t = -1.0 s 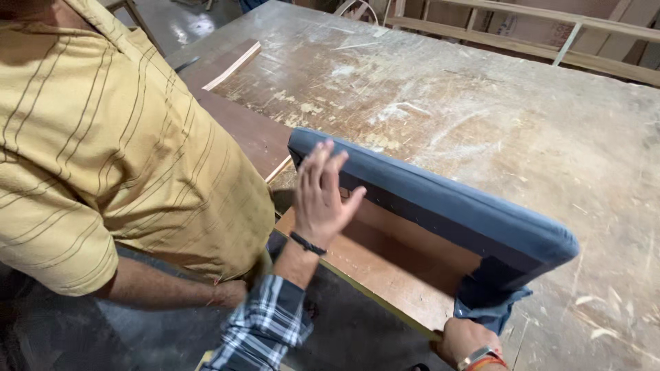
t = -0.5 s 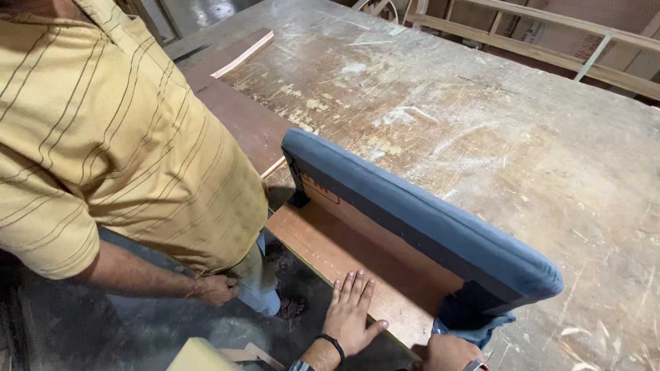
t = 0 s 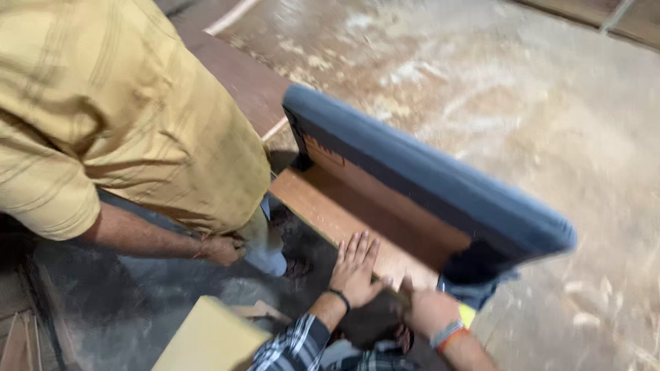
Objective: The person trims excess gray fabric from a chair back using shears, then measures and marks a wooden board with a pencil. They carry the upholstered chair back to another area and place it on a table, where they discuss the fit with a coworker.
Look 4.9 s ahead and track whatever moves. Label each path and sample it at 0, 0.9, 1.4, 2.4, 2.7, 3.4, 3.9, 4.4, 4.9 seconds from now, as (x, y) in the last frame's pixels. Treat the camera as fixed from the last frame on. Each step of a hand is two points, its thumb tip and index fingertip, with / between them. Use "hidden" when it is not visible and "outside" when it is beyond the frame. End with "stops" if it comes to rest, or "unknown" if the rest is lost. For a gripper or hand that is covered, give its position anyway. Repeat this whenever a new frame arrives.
chair back with gray fabric and yellow foam: (404, 211) (395, 213) (399, 209) (362, 151) stops
left hand: (391, 281)/(375, 238) (398, 290)/(384, 249) (403, 326)/(406, 278) (389, 321)/(390, 300) (387, 314)/(390, 295) (379, 296)/(347, 253) (396, 302)/(392, 257) (387, 307)/(387, 265) (386, 306)/(380, 260)
right hand: (395, 311)/(406, 282) (418, 353)/(444, 312) (426, 348)/(444, 298) (436, 338)/(455, 306) (433, 333)/(447, 306) (445, 334)/(475, 293) (436, 350)/(461, 307) (435, 348)/(445, 320) (434, 347)/(439, 325)

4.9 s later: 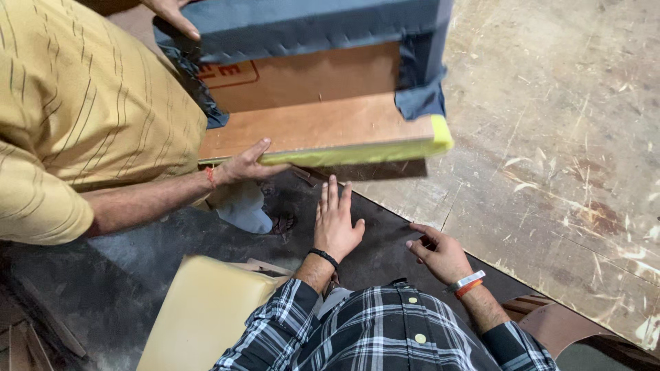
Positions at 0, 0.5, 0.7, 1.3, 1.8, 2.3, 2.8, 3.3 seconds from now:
left hand: (361, 222)/(347, 181) (369, 231)/(362, 197) (369, 231)/(363, 200) (381, 235)/(366, 237) (420, 260)/(432, 216) (424, 257)/(431, 201) (427, 252)/(445, 211) (429, 247)/(443, 195)
right hand: (409, 245)/(411, 228) (410, 247)/(412, 231) (409, 247)/(411, 232) (415, 252)/(416, 238) (439, 214)/(414, 211) (454, 222)/(425, 202) (499, 219)/(458, 192) (480, 223)/(445, 202)

